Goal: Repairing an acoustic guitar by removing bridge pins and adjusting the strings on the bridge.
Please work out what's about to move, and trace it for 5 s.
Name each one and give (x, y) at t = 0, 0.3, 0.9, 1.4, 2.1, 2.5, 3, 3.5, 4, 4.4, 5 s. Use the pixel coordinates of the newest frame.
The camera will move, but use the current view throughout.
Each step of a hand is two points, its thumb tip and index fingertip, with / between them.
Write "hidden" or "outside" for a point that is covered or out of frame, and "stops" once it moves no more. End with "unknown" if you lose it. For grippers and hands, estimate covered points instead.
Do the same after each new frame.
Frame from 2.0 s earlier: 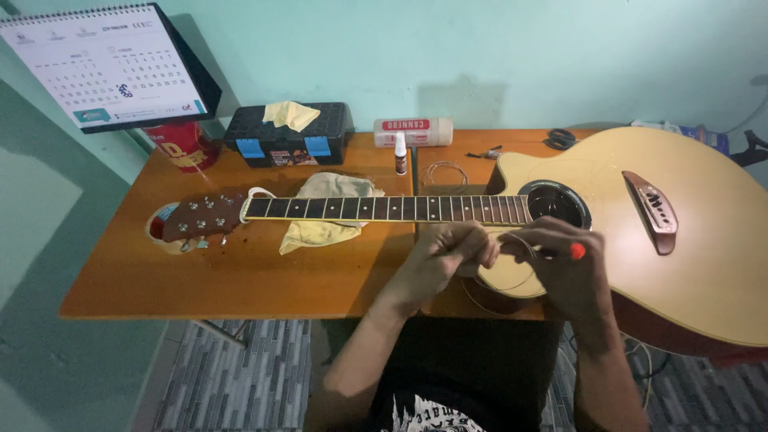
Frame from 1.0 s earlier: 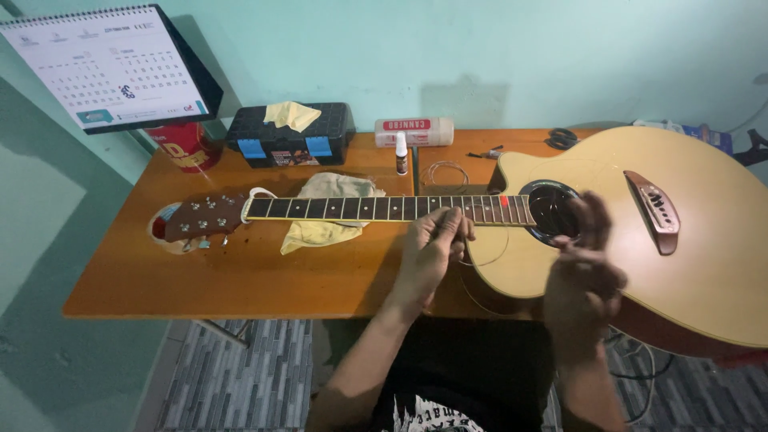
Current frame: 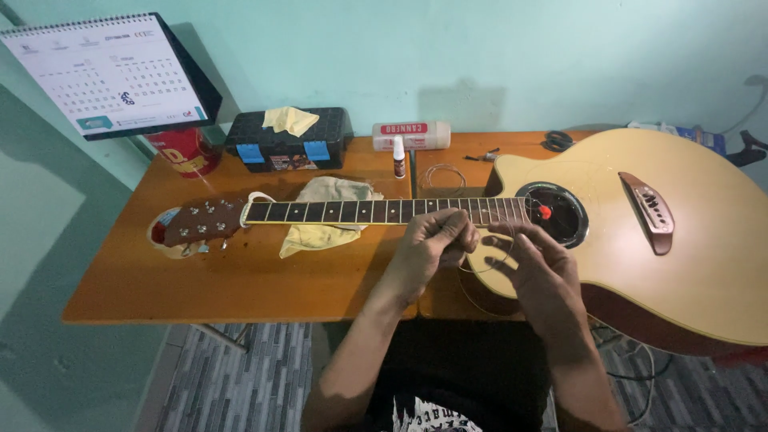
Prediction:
coiled guitar string with orange tag: (487, 247) (482, 240) (492, 250) (488, 250) (485, 259) (487, 260) (491, 260) (492, 266) stops
left hand: (468, 209)/(471, 242) (447, 200)/(453, 231) (474, 213)/(483, 244) (456, 208)/(483, 247) (463, 208)/(482, 239) (481, 233)/(488, 245) (497, 252)/(493, 250) (482, 218)/(481, 219) (496, 244)/(495, 245) (505, 241)/(500, 232) (474, 223)/(474, 218)
right hand: (519, 239)/(504, 226) (566, 246)/(578, 231) (503, 231)/(520, 193) (499, 225)/(507, 189) (500, 250)/(490, 208) (519, 244)/(500, 221) (519, 248)/(499, 262) (496, 254)/(493, 215) (508, 262)/(490, 267) (510, 251)/(503, 280) (497, 244)/(511, 213)

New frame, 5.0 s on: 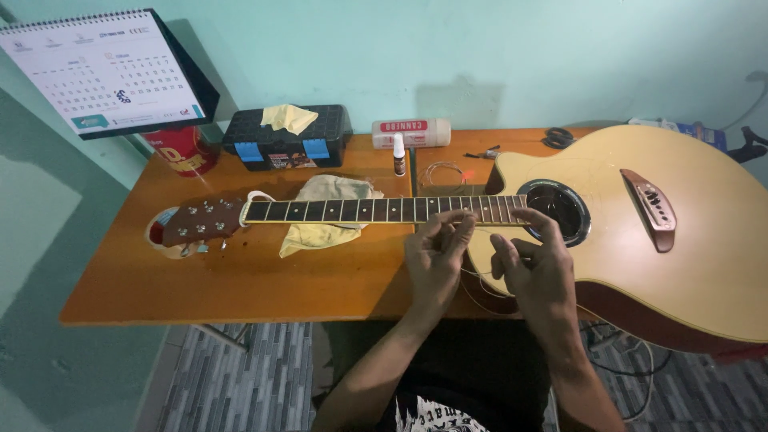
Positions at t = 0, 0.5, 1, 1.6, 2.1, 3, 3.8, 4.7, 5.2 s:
coiled guitar string with orange tag: (490, 266) (494, 269) (497, 291) (494, 270) (489, 271) (492, 271) (488, 299) (487, 278) (489, 282)
left hand: (475, 222)/(475, 216) (474, 237)/(481, 248) (489, 271)/(488, 281) (465, 238)/(467, 230) (463, 237)/(474, 243) (472, 237)/(482, 245) (468, 265)/(473, 268) (467, 247)/(457, 245) (468, 255)/(456, 258)
right hand: (498, 242)/(512, 211) (502, 254)/(482, 243) (505, 283)/(488, 297) (497, 251)/(490, 225) (487, 261)/(474, 253) (488, 249)/(480, 249) (497, 297)/(475, 304) (475, 260)/(466, 249) (478, 268)/(455, 250)

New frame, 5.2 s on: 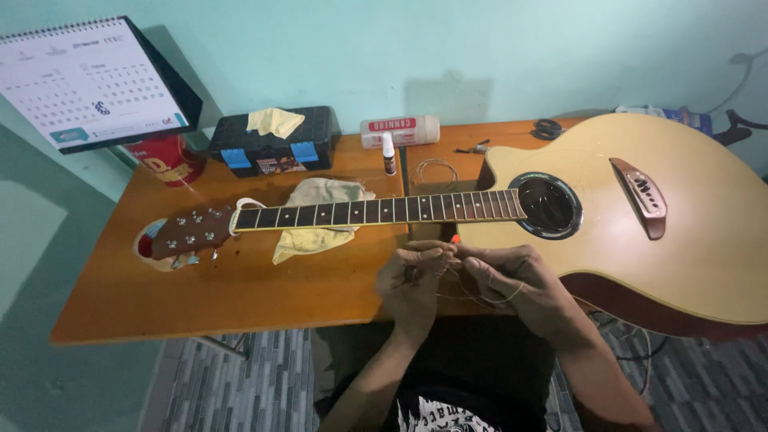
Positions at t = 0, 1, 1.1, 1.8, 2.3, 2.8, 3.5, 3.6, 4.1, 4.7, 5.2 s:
coiled guitar string with orange tag: (480, 278) (483, 268) (479, 273) (455, 262) (467, 255) (480, 260) (466, 287) (466, 288) (441, 292) (458, 281) (445, 300)
left hand: (458, 253)/(445, 256) (458, 254)/(462, 255) (464, 255)/(472, 256) (431, 235)/(439, 234) (425, 234)/(438, 223) (482, 249)/(476, 235) (451, 274)/(462, 270) (451, 273)/(460, 270) (443, 238)/(448, 233) (456, 255)/(460, 258) (478, 248)/(478, 241)
right hand: (469, 265)/(445, 248) (485, 250)/(463, 235) (480, 254)/(463, 247) (498, 222)/(499, 172) (489, 243)/(490, 241) (473, 259)/(481, 261) (490, 252)/(485, 239) (485, 246)/(476, 245) (478, 233)/(486, 196) (481, 215)/(482, 200) (476, 229)/(463, 231)

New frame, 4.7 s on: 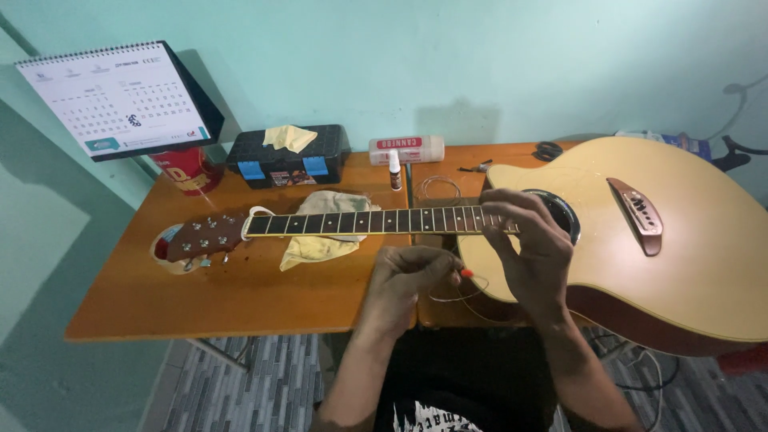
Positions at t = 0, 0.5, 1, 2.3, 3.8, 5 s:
coiled guitar string with orange tag: (456, 282) (443, 300) (465, 312) (433, 357) (478, 295) (481, 276)
left hand: (454, 257)/(458, 261) (475, 250)/(475, 244) (461, 246)/(468, 245) (458, 256)/(466, 250) (444, 297)/(456, 256) (439, 271)/(452, 263)
right hand: (479, 221)/(479, 206) (473, 234)/(461, 235) (485, 242)/(482, 233) (483, 247)/(474, 256) (526, 215)/(525, 211) (509, 272)/(492, 256)

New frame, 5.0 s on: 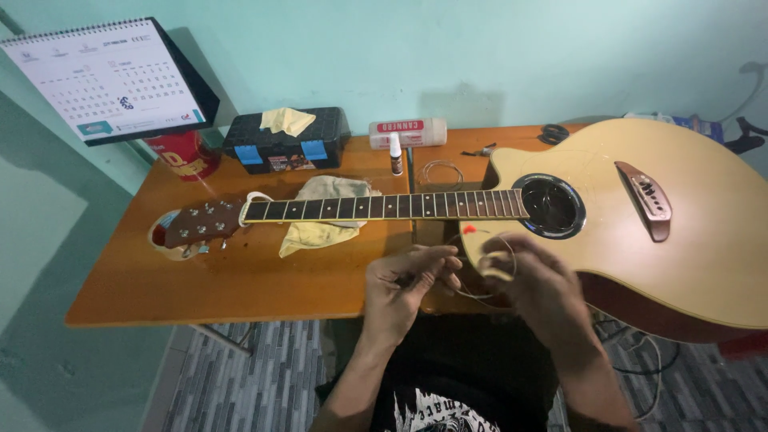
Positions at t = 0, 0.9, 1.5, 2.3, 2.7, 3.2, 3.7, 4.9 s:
coiled guitar string with orange tag: (482, 264) (469, 275) (471, 282) (465, 262) (476, 268) (477, 292) (458, 273) (449, 303)
left hand: (440, 259)/(453, 251) (435, 264)/(444, 263) (439, 273)/(457, 277) (430, 258)/(441, 253) (438, 262)/(445, 256) (462, 278)/(461, 266) (442, 261)/(444, 250) (437, 269)/(454, 263)
right hand: (512, 259)/(494, 243) (558, 220)/(499, 239) (513, 245)/(489, 214) (487, 253)/(486, 248) (488, 250)/(477, 263) (477, 265)/(469, 271) (472, 288)/(469, 283) (515, 260)/(506, 265)

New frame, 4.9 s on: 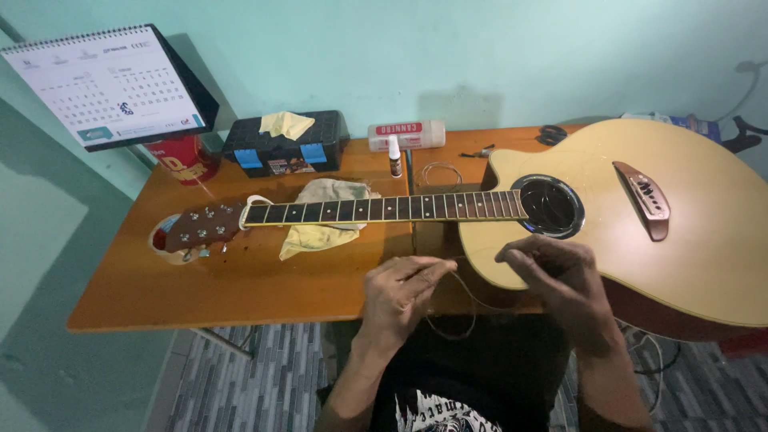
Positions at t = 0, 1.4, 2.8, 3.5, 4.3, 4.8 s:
coiled guitar string with orange tag: (451, 302) (452, 272) (479, 276) (470, 292) (477, 322) (471, 308)
left hand: (439, 269)/(456, 263) (444, 250)/(445, 240) (464, 263)/(474, 249) (465, 275)/(469, 266) (466, 300)/(481, 293) (468, 272)/(478, 265)
right hand: (516, 259)/(508, 265) (489, 256)/(483, 249) (483, 275)/(489, 279) (475, 269)/(479, 269) (491, 275)/(481, 275) (483, 268)/(476, 258)

